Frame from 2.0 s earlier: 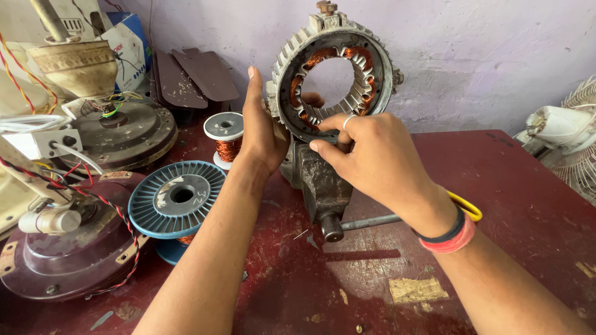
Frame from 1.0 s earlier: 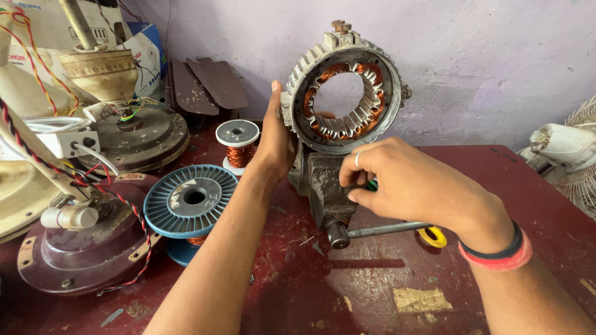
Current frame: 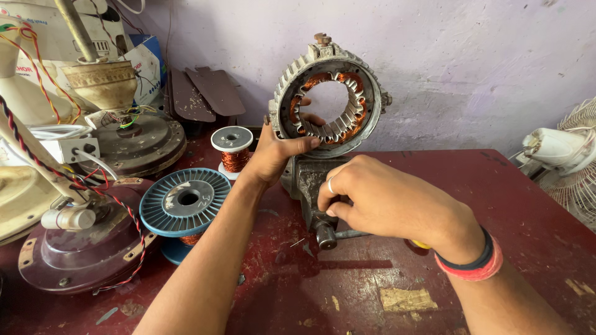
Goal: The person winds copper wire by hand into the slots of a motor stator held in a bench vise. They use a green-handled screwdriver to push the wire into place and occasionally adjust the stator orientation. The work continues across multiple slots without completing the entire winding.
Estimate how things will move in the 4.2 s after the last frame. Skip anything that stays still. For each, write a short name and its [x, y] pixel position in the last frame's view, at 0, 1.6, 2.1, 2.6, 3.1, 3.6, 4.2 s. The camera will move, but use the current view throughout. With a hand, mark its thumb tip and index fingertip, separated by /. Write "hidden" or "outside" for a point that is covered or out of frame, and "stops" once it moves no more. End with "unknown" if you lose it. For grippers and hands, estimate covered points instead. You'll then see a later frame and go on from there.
thin copper wire strand: [325, 186] [323, 194] [328, 153] [334, 170] [339, 183] [340, 183] [344, 188]
left hand: [317, 145]/[310, 101] [317, 143]/[309, 113] [318, 141]/[309, 115] stops
right hand: [337, 208]/[322, 208] [316, 278]/[293, 278] [336, 163]/[332, 160] unknown

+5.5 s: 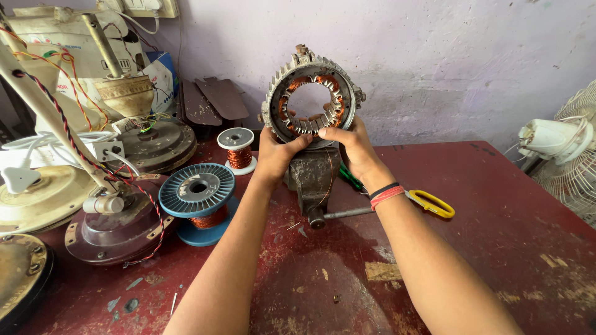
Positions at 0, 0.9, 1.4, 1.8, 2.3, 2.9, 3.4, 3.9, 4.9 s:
grey motor stator with copper windings: [311, 101] [310, 100] [312, 120] [314, 119] [308, 97] stops
thin copper wire strand: [332, 177] [331, 174] [332, 193] [334, 190] [329, 171] [330, 168] [330, 167] stops
left hand: [309, 139]/[294, 116] [302, 133]/[294, 117] [305, 157]/[301, 140] [305, 153]/[302, 139] [300, 131]/[297, 116] [303, 131]/[290, 110] [303, 131]/[290, 111] [303, 131]/[292, 109] [308, 128]/[292, 107]
right hand: [322, 133]/[325, 110] [317, 133]/[320, 114] [319, 154]/[321, 131] [319, 151]/[321, 128] [311, 131]/[315, 110] [311, 133]/[316, 111] [324, 121]/[332, 110] [324, 139]/[341, 140] [323, 147]/[338, 153]

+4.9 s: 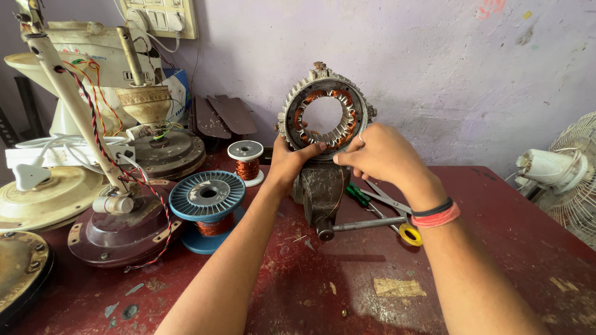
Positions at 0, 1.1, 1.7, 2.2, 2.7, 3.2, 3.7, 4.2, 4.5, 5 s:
thin copper wire strand: [342, 181] [322, 187] [333, 136] [325, 139] [322, 150] [308, 161] [314, 148] [326, 140] [320, 139] [318, 140]
left hand: [322, 145]/[306, 125] [329, 156]/[306, 122] [322, 146]/[305, 127] [323, 149]/[308, 131] [315, 146]/[307, 132] [314, 146]/[307, 132] [311, 146]/[305, 133] [316, 148]/[301, 120] [316, 148]/[295, 113] [315, 147]/[308, 124]
right hand: [338, 164]/[352, 171] [328, 194]/[331, 191] [335, 130]/[336, 131] [327, 131]/[328, 130] [326, 149]/[330, 148] [305, 166]/[322, 174] [316, 153]/[321, 158] [329, 135]/[325, 131] [324, 138]/[321, 126] [321, 139]/[317, 122]

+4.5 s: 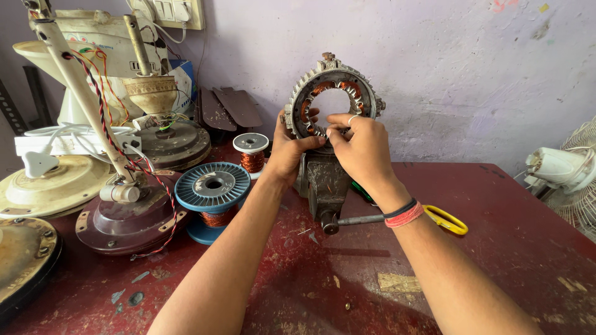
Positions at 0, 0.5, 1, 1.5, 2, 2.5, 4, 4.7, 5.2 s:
thin copper wire strand: [328, 131] [326, 133] [326, 139] [310, 160] [324, 151] [334, 137] [321, 191] [352, 113] [348, 116]
left hand: [324, 141]/[302, 105] [322, 140]/[315, 116] [320, 139]/[317, 119] [319, 138]/[315, 111] [315, 132]/[316, 109] [326, 142]/[323, 117] [338, 144]/[310, 110] [328, 148]/[323, 120] [329, 138]/[321, 121]
right hand: [332, 130]/[329, 118] [329, 132]/[325, 114] [327, 138]/[329, 103] [310, 169]/[338, 176] [325, 155]/[333, 166] [337, 137]/[339, 138] [321, 256]/[323, 260] [354, 112]/[352, 101] [351, 116]/[348, 110]

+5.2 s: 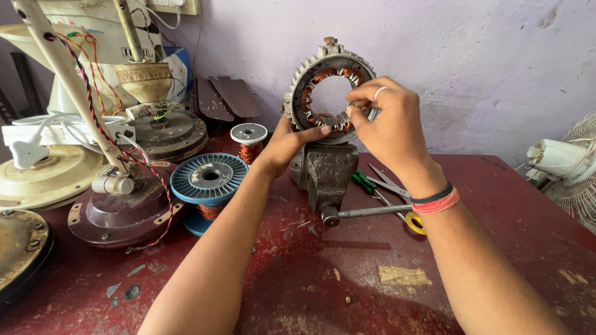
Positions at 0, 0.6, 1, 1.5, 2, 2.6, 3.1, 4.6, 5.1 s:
thin copper wire strand: [348, 106] [344, 108] [328, 125] [340, 121] [331, 121] [333, 120] [333, 127] [332, 126] [339, 129]
left hand: [328, 129]/[321, 112] [326, 128]/[321, 110] [325, 127]/[314, 106] [321, 124]/[315, 106] [321, 124]/[313, 111] [321, 125]/[313, 110] [324, 128]/[317, 108] [271, 79]/[315, 97] [273, 84]/[317, 102]
right hand: [351, 106]/[349, 100] [346, 98]/[364, 98] [329, 126]/[337, 115] [343, 119]/[343, 115] [335, 120]/[333, 113] [339, 121]/[334, 112] [337, 128]/[330, 112] [336, 126]/[327, 106] [340, 132]/[338, 113]

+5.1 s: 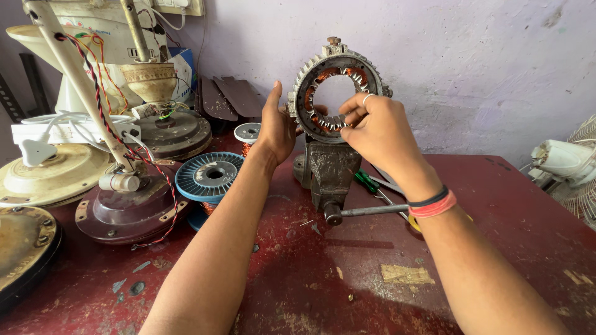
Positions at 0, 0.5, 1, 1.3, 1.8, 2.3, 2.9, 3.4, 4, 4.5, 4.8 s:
thin copper wire strand: [342, 128] [323, 141] [349, 147] [348, 154] [349, 163] [346, 168] [341, 148] [328, 173] [301, 212] hidden hidden
left hand: [276, 83]/[320, 101] [276, 84]/[318, 101] [282, 88]/[312, 95] [283, 91]/[305, 96] [267, 94]/[322, 119] [328, 127]/[315, 101] [328, 130]/[317, 108] [330, 130]/[317, 112] [329, 130]/[315, 113] [324, 126]/[316, 104] [326, 129]/[318, 107]
right hand: [343, 131]/[340, 112] [326, 149]/[335, 137] [356, 152]/[367, 162] [351, 160]/[367, 172] [349, 168]/[368, 179] [346, 173]/[366, 183] [350, 165]/[350, 160] [328, 197]/[336, 195] outside/[295, 325] [381, 84]/[409, 60] [356, 102]/[377, 87]

